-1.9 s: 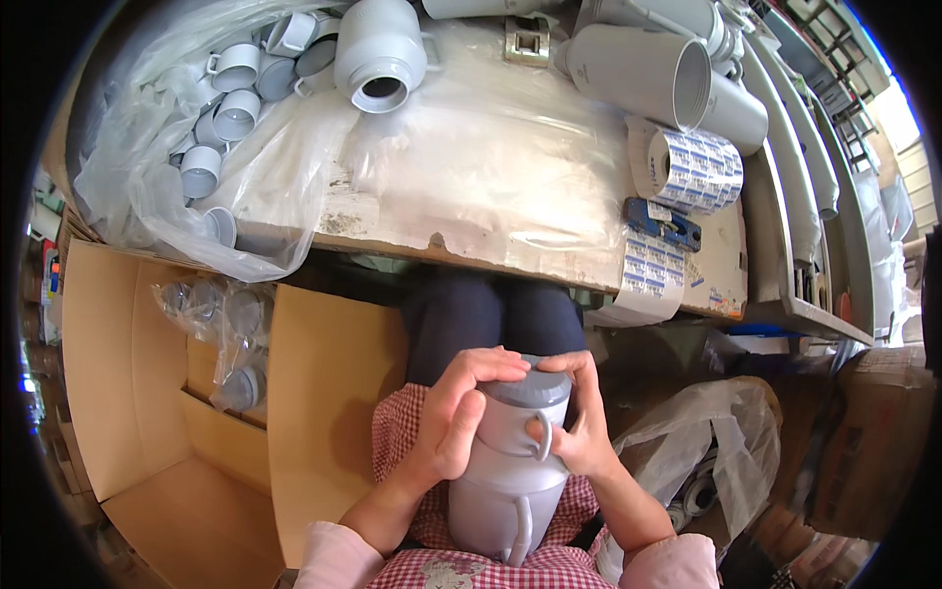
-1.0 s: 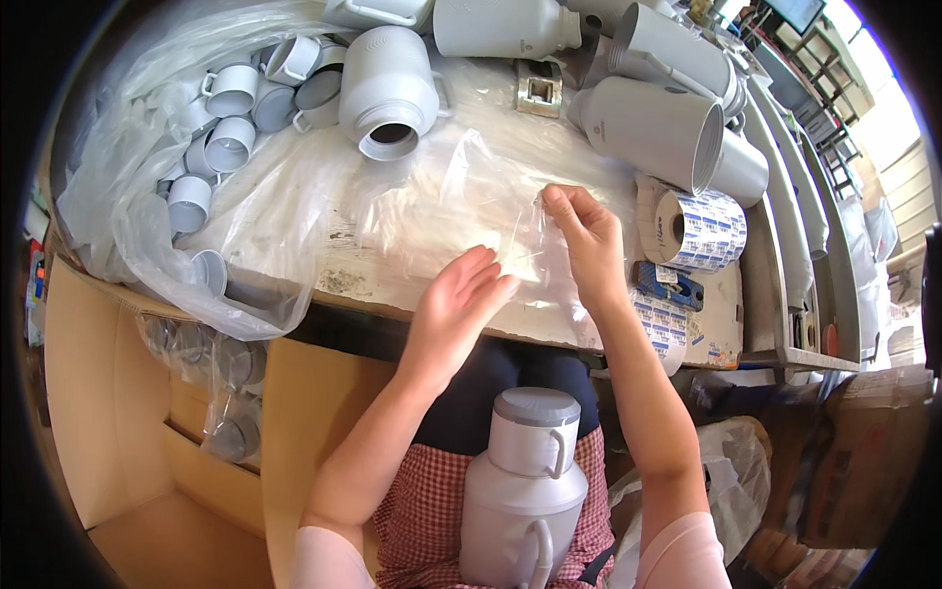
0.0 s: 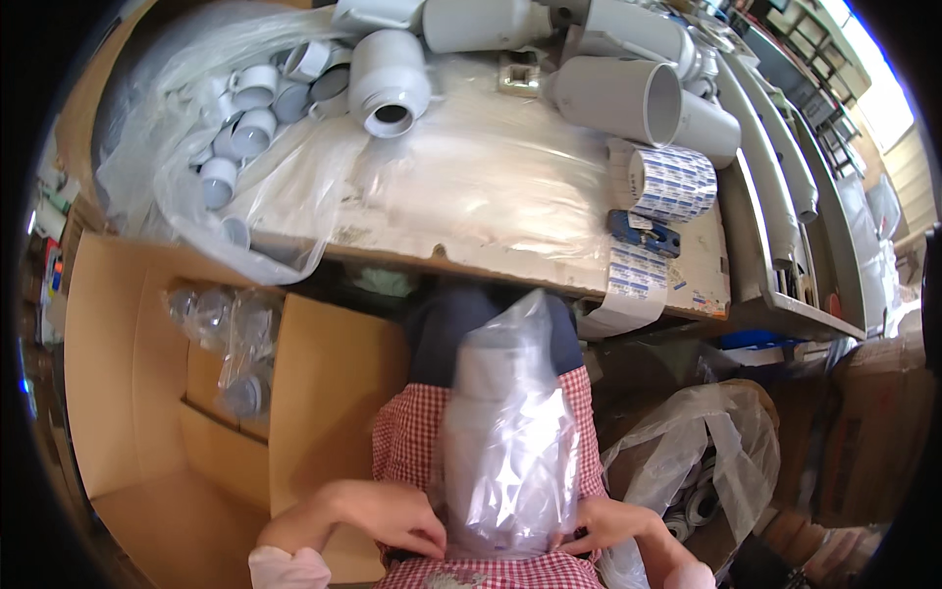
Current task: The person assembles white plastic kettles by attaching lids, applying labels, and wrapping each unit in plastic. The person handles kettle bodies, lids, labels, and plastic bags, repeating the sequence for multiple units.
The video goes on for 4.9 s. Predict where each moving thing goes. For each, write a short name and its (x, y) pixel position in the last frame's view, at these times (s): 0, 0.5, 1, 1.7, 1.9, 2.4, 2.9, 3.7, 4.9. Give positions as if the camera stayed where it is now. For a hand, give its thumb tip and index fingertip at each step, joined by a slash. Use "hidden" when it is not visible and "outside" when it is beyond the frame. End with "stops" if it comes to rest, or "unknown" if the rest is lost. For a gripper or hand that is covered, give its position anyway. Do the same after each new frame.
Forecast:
white kettle with cup lid: (505, 449) (334, 444) (200, 400) hidden hidden hidden (201, 372) stops
clear plastic bag: (508, 434) (328, 447) (198, 395) hidden hidden hidden (198, 370) stops
white kettle body: (780, 233) hidden hidden (786, 226) (847, 232) (844, 320) (591, 388) (512, 417) (524, 456)
small blue and white label: hidden hidden hidden hidden hidden hidden hidden (633, 278) (543, 413)
left hand: (446, 552)/(454, 551) (289, 476)/(283, 432) (241, 357)/(236, 354) (287, 325)/(280, 314) (316, 323)/(317, 318) (401, 356)/(403, 349) (411, 350)/(460, 307) (475, 351)/(437, 388) (524, 407)/(509, 403)
right hand: (561, 552)/(551, 549) (642, 429)/(631, 430) (608, 418)/(603, 422) (783, 251)/(805, 251) (840, 305)/(868, 292) (822, 401)/(858, 391) (659, 475)/(644, 434) (641, 293)/(647, 276) (559, 414)/(562, 403)

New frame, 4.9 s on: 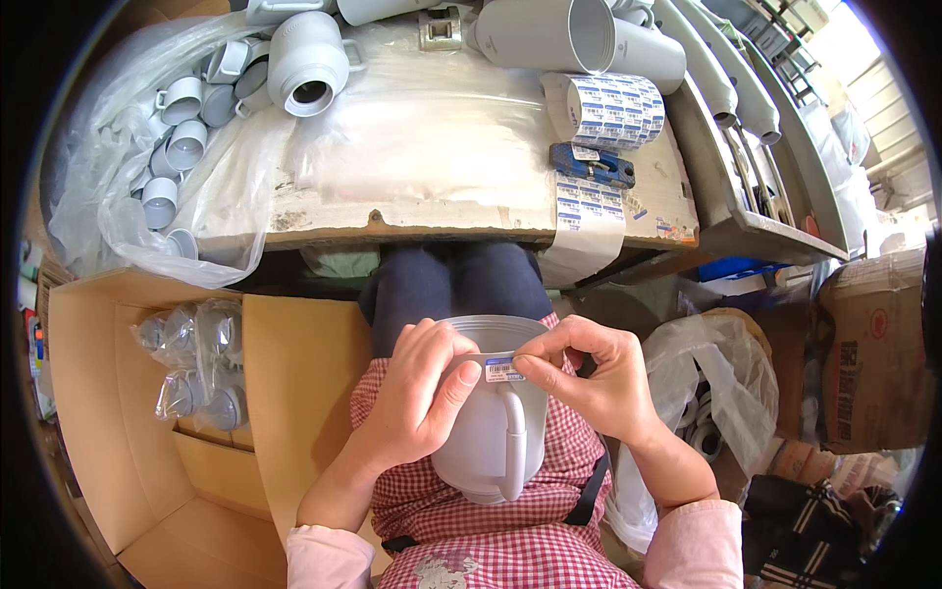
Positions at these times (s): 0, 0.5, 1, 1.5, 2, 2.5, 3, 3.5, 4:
white kettle body: (490, 420) (493, 416) (494, 394) (457, 431) (480, 448) (435, 352) (372, 378) (422, 390) (472, 406)
small blue and white label: (503, 370) (500, 364) (508, 420) (513, 457) (556, 466) (533, 330) (445, 318) hidden hidden
round grey kettle base: hidden hidden hidden hidden (671, 477) (662, 412) (504, 356) (540, 360) hidden
left hand: (480, 365)/(466, 364) (489, 375)/(467, 366) (436, 416)/(445, 334) (433, 312)/(424, 322) (479, 391)/(452, 382) (311, 275)/(347, 268) (245, 348)/(280, 335) (272, 439)/(294, 361) (452, 294)/(476, 273)
right hand: (522, 368)/(524, 355) (521, 374)/(528, 366) (536, 317)/(517, 337) (691, 430)/(685, 435) (662, 466)/(683, 478) (666, 455)/(681, 408) (500, 415)/(527, 317) (548, 342)/(506, 339) (503, 416)/(505, 321)

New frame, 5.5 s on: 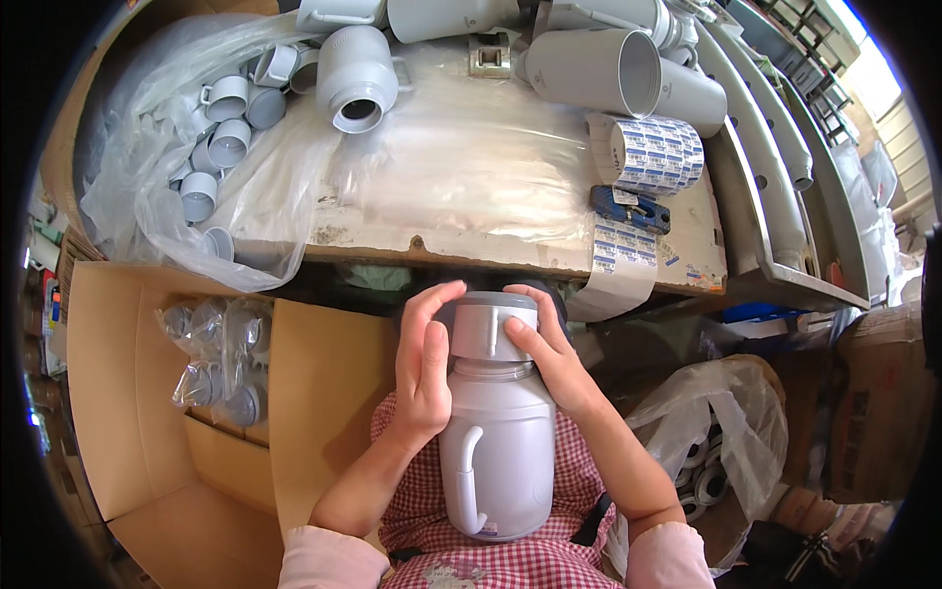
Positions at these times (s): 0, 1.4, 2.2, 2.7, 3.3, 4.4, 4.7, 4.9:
white kettle body: (497, 449) (504, 458) (497, 461) (497, 461) (497, 461) (212, 396) hidden hidden
grey cup lid with handle: (493, 325) (509, 364) (488, 361) (488, 361) (488, 361) hidden hidden hidden
clear plastic bag: hidden (445, 191) (460, 183) (487, 351) (489, 427) (201, 387) hidden hidden
left hand: (435, 328)/(461, 290) (468, 337)/(482, 329) (449, 166)/(444, 163) (388, 405)/(400, 432) (434, 538)/(451, 537) (205, 368)/(203, 368) unknown
right hand: (511, 318)/(511, 291) (471, 196)/(481, 190) (471, 150)/(470, 151) (592, 405)/(572, 420) (565, 536)/(567, 534) (605, 390)/(599, 391) (595, 390)/(596, 398) (671, 408)/(659, 427)

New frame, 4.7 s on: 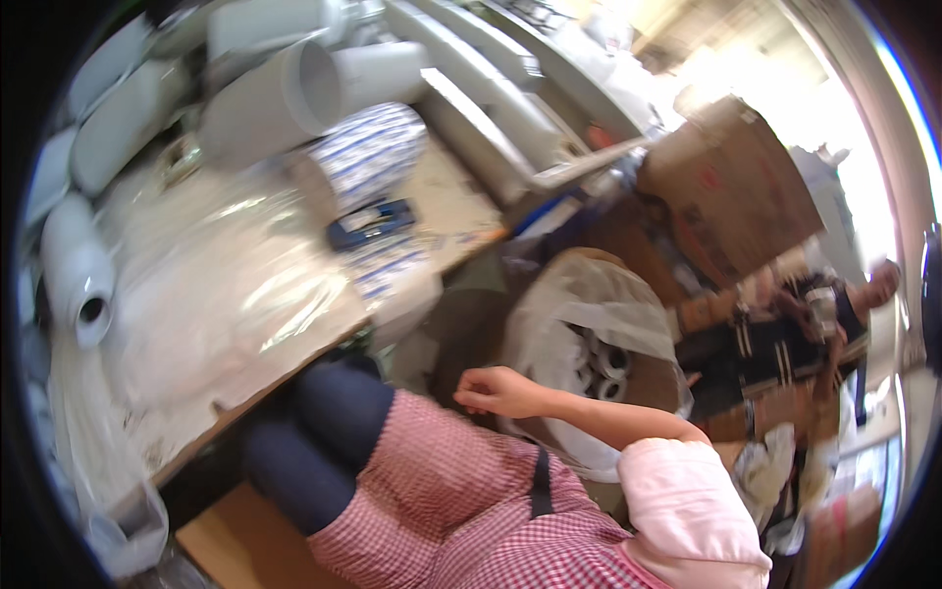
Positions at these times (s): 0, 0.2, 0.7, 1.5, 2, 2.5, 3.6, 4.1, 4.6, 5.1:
white kettle body: hidden hidden (561, 439) (432, 517) (383, 513) (405, 516) (408, 506) (405, 501) (409, 514) (402, 505)
white kettle body: (532, 138) (532, 138) (532, 138) (532, 138) (520, 115) (632, 118) (471, 162) stops
right hand: (456, 398)/(463, 402) (531, 359)/(534, 379) (567, 423)/(583, 413) (547, 239)/(543, 222) (551, 135)/(568, 115) (655, 198)/(681, 163) (401, 308)/(394, 286) (387, 295)/(384, 279) (382, 300)/(376, 279) (388, 294)/(388, 282)

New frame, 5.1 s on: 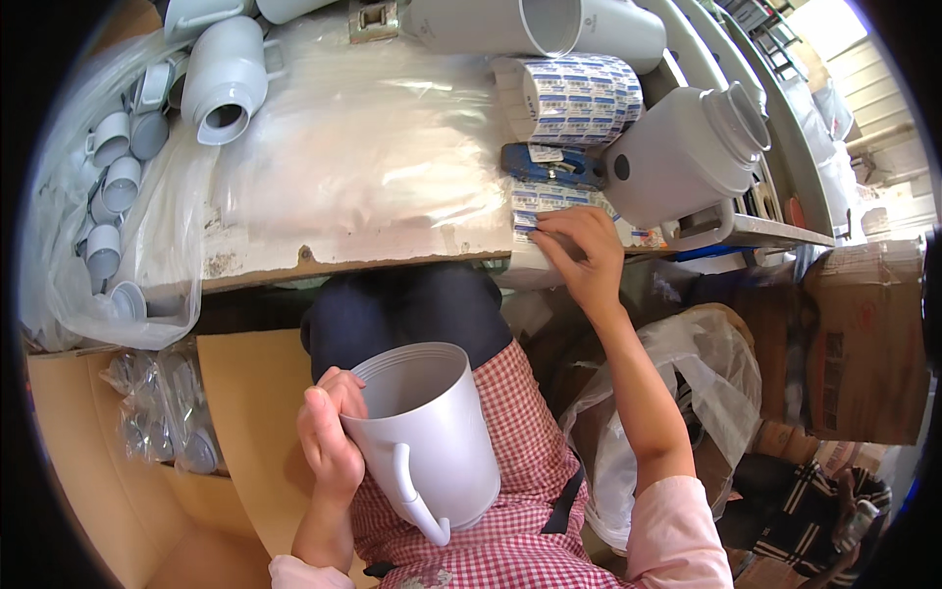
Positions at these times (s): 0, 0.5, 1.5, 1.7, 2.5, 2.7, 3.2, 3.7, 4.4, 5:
white kettle body: (424, 437) (431, 457) (438, 463) (446, 443) (439, 479) (482, 492) (381, 499) (363, 421) (416, 472) (399, 436)
small blue and white label: (525, 222) (484, 421) (429, 417) (443, 439) (479, 490) (518, 505) (483, 486) (449, 370) hidden hidden
round grey kettle base: hidden hidden hidden hidden (624, 457) (664, 443) (526, 373) (490, 430) (556, 418) (535, 463)
left hand: (309, 388)/(351, 429) (408, 425)/(381, 427) (392, 428)/(382, 419) (323, 504)/(338, 472) (396, 416)/(392, 417) (465, 451)/(442, 417) (247, 501)/(267, 462) (225, 395)/(262, 368) (230, 524)/(243, 389) (242, 374)/(282, 344)
right hand: (540, 237)/(547, 226) (504, 401)/(499, 388) (425, 424)/(440, 381) (519, 346)/(483, 364) (606, 471)/(619, 470) (658, 462)/(669, 448) (525, 390)/(544, 312) (486, 506)/(513, 348) (574, 435)/(515, 358) (505, 544)/(557, 396)

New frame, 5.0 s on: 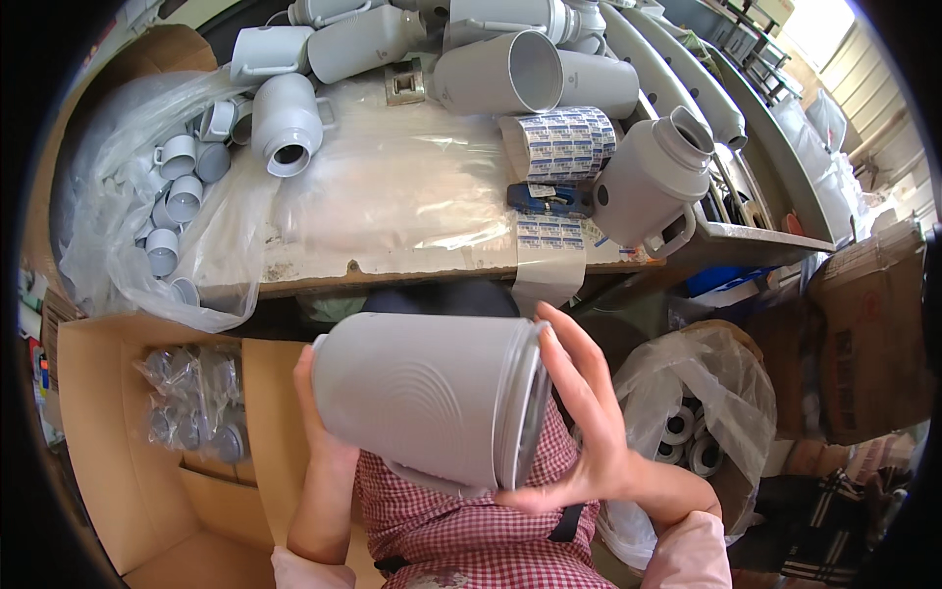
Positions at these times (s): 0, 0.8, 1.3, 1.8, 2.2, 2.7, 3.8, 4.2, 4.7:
white kettle body: (419, 398) (432, 406) (493, 376) (509, 377) (519, 384) (471, 392) (406, 390) (427, 416) (427, 416)
round grey kettle base: (527, 405) (531, 442) (583, 420) (594, 405) (638, 406) (587, 410) hidden hidden hidden
grey cup lid with handle: (184, 197) hidden hidden hidden hidden hidden (188, 198) (222, 193) (407, 271)
left hand: (290, 354)/(327, 335) (295, 349)/(327, 301) (420, 308)/(431, 267) (443, 309)/(450, 276) (374, 319)/(392, 297) (327, 354)/(354, 314) (190, 185)/(184, 186) (217, 203)/(195, 198) (336, 257)/(376, 247)
right hand: (504, 496)/(539, 341) (533, 377)/(513, 325) (570, 492)/(583, 342) (575, 450)/(599, 333) (686, 402)/(664, 312) (567, 432)/(575, 339) (442, 441)/(435, 423) (501, 371)/(494, 368) (441, 375)/(468, 231)

